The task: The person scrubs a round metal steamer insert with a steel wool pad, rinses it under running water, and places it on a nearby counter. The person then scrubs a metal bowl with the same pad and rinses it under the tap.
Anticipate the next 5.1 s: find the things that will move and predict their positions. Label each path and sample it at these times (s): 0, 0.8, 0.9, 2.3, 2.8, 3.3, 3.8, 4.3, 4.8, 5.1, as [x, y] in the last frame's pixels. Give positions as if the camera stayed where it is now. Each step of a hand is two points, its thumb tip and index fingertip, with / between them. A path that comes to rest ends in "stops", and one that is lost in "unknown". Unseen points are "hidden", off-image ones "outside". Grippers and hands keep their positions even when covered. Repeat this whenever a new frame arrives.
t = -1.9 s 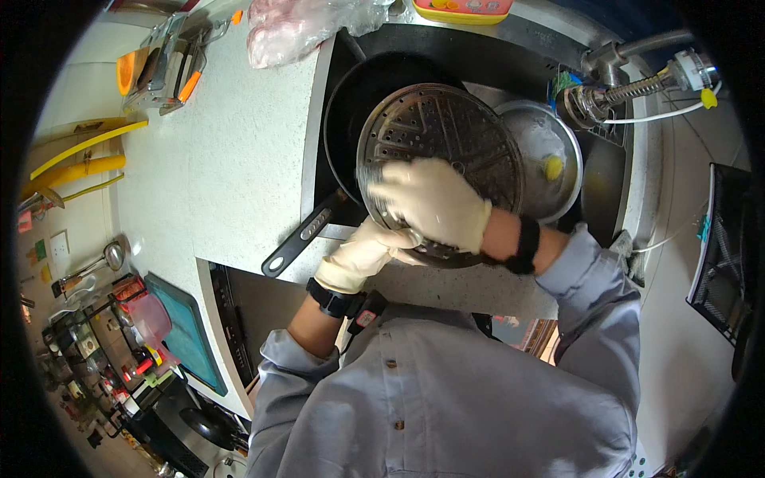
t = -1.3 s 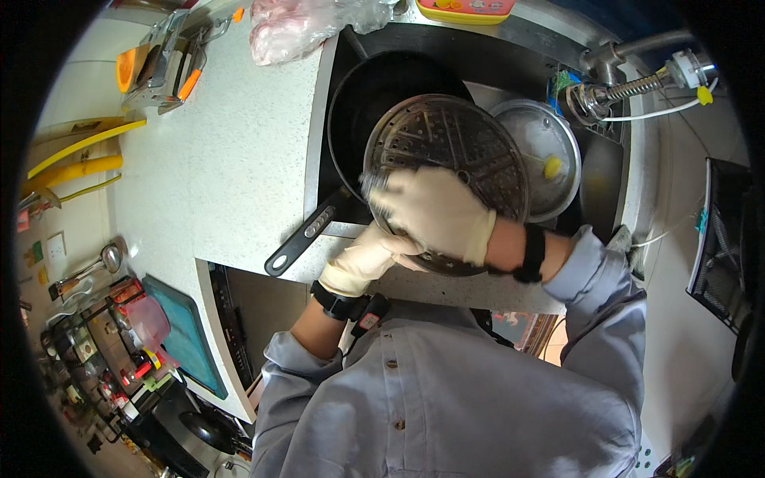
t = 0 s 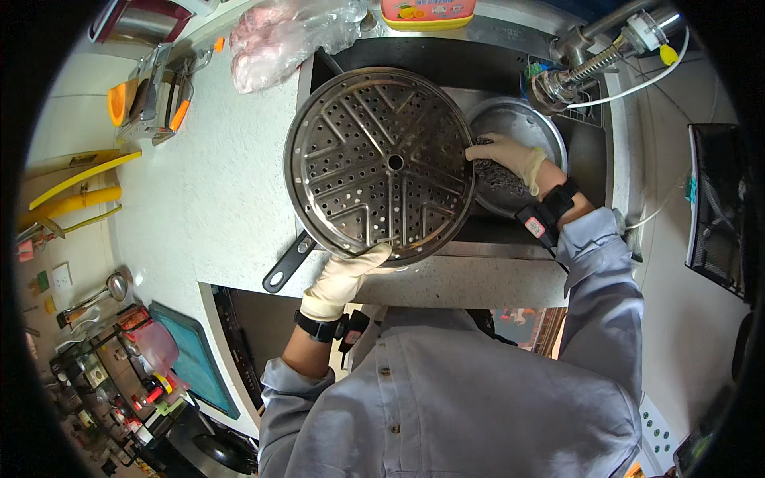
round perforated metal steamer insert: [382, 166] [397, 189] [398, 188] [409, 193] [424, 197] [427, 199] [428, 197] [432, 201] stops
steel wool pad: [497, 174] [513, 144] [512, 143] [386, 169] [354, 168] [363, 210] [361, 161] [373, 130] [420, 107] [419, 113]
left hand: [382, 250]/[379, 224] [363, 256]/[359, 222] [366, 257]/[364, 224] [401, 266]/[401, 231] [412, 265]/[414, 236] [412, 270]/[417, 240] [415, 270]/[417, 237] [417, 272]/[421, 244] [409, 277]/[413, 254] [404, 278]/[410, 250]
right hand: [467, 152]/[471, 146] [506, 137]/[519, 121] [505, 144]/[511, 129] [406, 170]/[388, 161] [382, 193]/[374, 181] [381, 214]/[369, 199] [380, 185]/[371, 169] [383, 170]/[373, 154] [431, 124]/[422, 117] [430, 142]/[420, 133]

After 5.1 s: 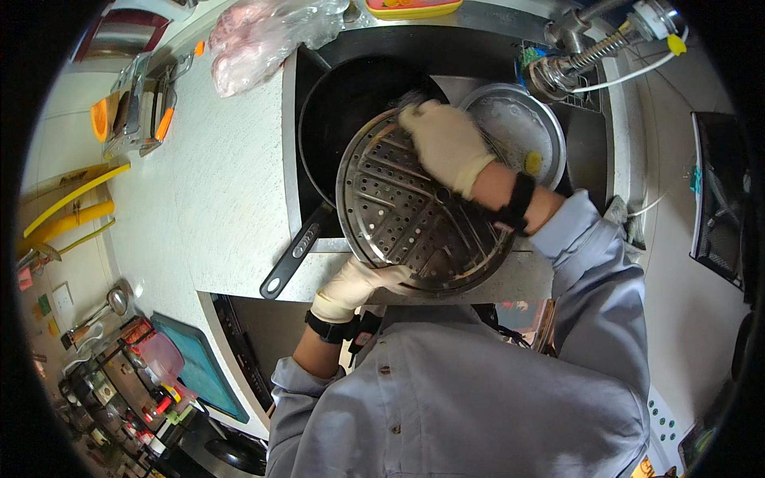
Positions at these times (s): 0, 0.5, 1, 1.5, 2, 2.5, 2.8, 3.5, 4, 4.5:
round perforated metal steamer insert: [427, 201] [414, 193] [406, 187] [395, 181] [381, 178] [380, 178] [377, 180] [374, 183] [379, 186] [383, 183]
steel wool pad: [411, 104] [444, 111] [434, 107] [471, 121] [504, 139] [476, 133] [373, 158] [366, 139] [379, 162] [451, 126]
left hand: [404, 276]/[409, 247] [392, 271]/[391, 236] [389, 264]/[385, 228] [369, 255]/[365, 232] [359, 260]/[353, 236] [352, 255]/[357, 247] [365, 260]/[357, 235] [368, 256]/[365, 246] [371, 261]/[366, 240] [368, 267]/[365, 241]
right hand: [424, 134]/[413, 125] [445, 130]/[439, 122] [423, 137]/[414, 126] [477, 119]/[468, 106] [514, 143]/[502, 131] [482, 151]/[469, 120] [398, 185]/[373, 164] [381, 169]/[381, 158] [396, 183]/[382, 161] [426, 115]/[439, 86]

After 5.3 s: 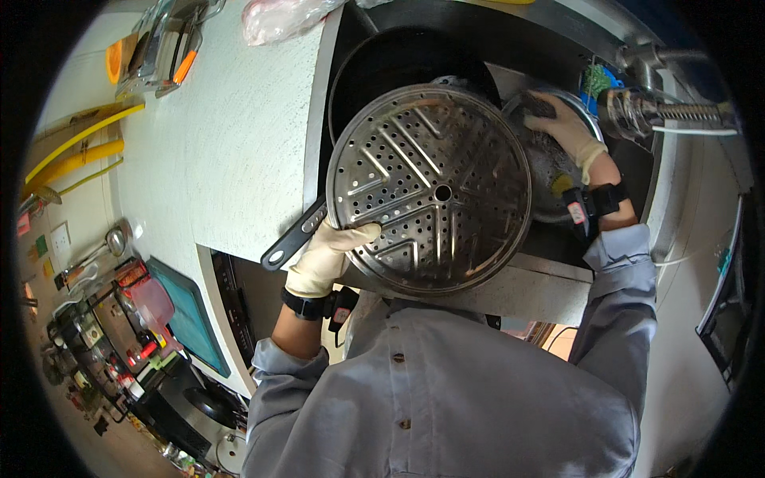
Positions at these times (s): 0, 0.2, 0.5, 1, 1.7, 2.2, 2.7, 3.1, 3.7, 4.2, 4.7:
steel wool pad: [538, 119] [559, 146] [558, 150] [372, 180] [379, 174] [391, 174] [362, 162] [361, 163] [382, 174] [362, 164] [385, 183]
left hand: [374, 230]/[374, 201] [376, 237]/[376, 213] [387, 242]/[388, 218] [387, 235]/[389, 208] [393, 237]/[397, 205] [393, 241]/[397, 208] [393, 240]/[397, 211] [394, 239]/[396, 209] [394, 241]/[397, 212] [396, 241]/[397, 209] [398, 246]/[401, 214]
right hand: [527, 124]/[530, 93] [563, 155]/[554, 125] [559, 158]/[549, 136] [405, 202]/[386, 183] [415, 197]/[399, 186] [411, 192]/[401, 183] [398, 191]/[390, 183] [406, 190]/[386, 179] [408, 187]/[388, 180] [394, 186]/[376, 176] [413, 201]/[395, 195]

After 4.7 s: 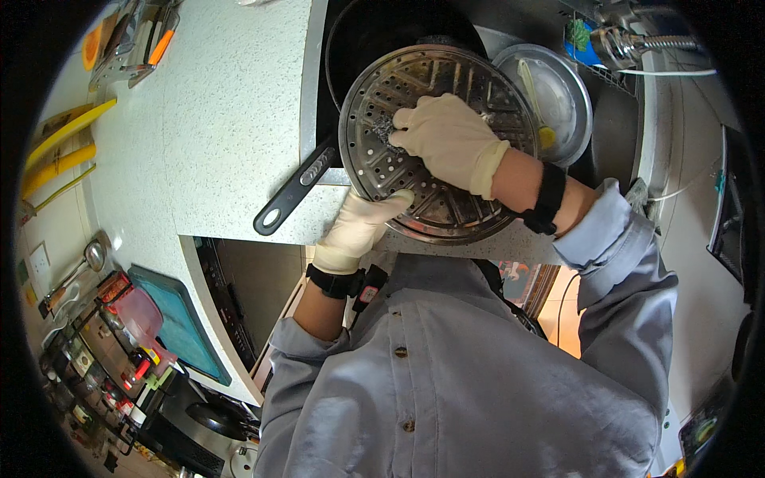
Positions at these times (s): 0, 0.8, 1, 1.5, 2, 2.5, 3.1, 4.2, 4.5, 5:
round perforated metal steamer insert: [439, 143] [438, 140] [436, 138] [440, 139] [436, 140] [437, 142] [423, 130] [393, 100] [394, 91] [397, 89]
steel wool pad: [387, 131] [444, 106] [431, 101] [381, 133] [437, 47] [459, 53] [547, 122] [545, 116] [543, 109] [539, 104]
left hand: [406, 198]/[406, 164] [405, 201]/[406, 161] [400, 204]/[401, 162] [401, 201]/[399, 163] [399, 204]/[399, 169] [400, 207]/[401, 179] [372, 201]/[367, 163] [332, 181]/[333, 149] [332, 175]/[333, 142] [326, 170]/[336, 149]
right hand: [419, 147]/[399, 143] [445, 111]/[436, 102] [446, 111]/[430, 87] [404, 152]/[389, 140] [439, 83]/[422, 69] [469, 77]/[452, 56] [540, 111]/[552, 66] [542, 87]/[531, 63] [545, 83]/[533, 58] [544, 75]/[532, 55]

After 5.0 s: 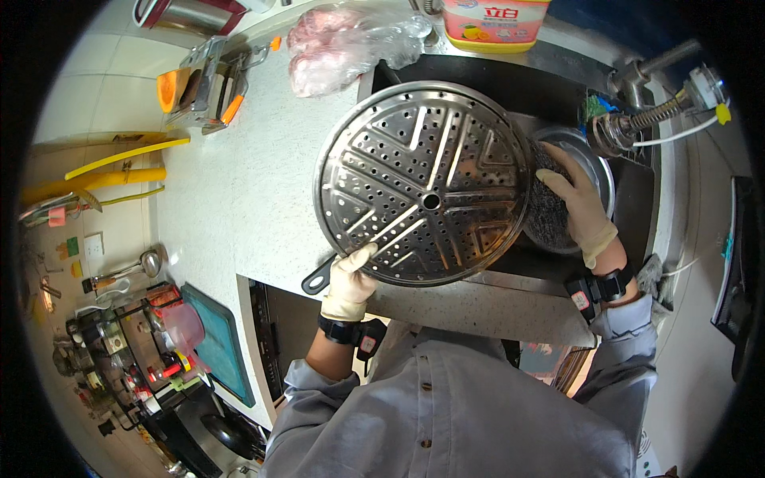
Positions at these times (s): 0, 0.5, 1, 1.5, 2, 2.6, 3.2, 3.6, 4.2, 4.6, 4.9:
round perforated metal steamer insert: [424, 185] [412, 179] [412, 175] [413, 159] [426, 159] [430, 163] [452, 159] [457, 155] [442, 163] [461, 173] [466, 177]
steel wool pad: [544, 197] [544, 186] [539, 175] [487, 173] [483, 174] [563, 186] [512, 173] [493, 166] [565, 190] [559, 197] [547, 186]
left hand: [363, 250]/[373, 233] [337, 239]/[358, 217] [319, 220]/[349, 196] [330, 217]/[365, 180] [343, 201]/[385, 177] [366, 193]/[394, 183] [399, 181]/[431, 172] [400, 175]/[433, 163] [375, 186]/[406, 180] [401, 190]/[424, 189] [426, 214]/[432, 198]
right hand: [546, 171]/[541, 148] [547, 177]/[535, 145] [543, 159]/[534, 131] [472, 197]/[480, 169] [484, 189]/[486, 169] [570, 202]/[561, 182] [514, 204]/[515, 165] [486, 188]/[486, 153] [566, 214]/[570, 181] [557, 217]/[560, 191] [551, 192]/[548, 168]

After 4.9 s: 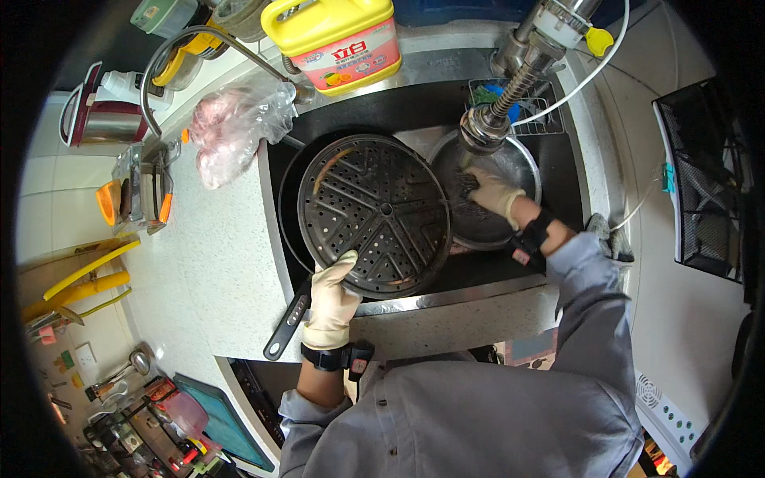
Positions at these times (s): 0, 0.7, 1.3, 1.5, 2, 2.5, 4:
round perforated metal steamer insert: [375, 215] [378, 212] [380, 211] [370, 209] [375, 220] [355, 211] [355, 217]
steel wool pad: [467, 189] [366, 173] [338, 142] [357, 132] [332, 147] [367, 174] [378, 219]
left hand: [349, 262]/[351, 245] [360, 278]/[359, 236] [368, 289]/[360, 235] [366, 293]/[358, 234] [363, 297]/[357, 244] [340, 288]/[332, 236] [281, 252]/[311, 228]
right hand: [472, 193]/[463, 171] [364, 198]/[366, 177] [334, 175]/[341, 159] [344, 152]/[352, 140] [331, 186]/[328, 163] [365, 206]/[366, 184] [390, 247]/[380, 227]

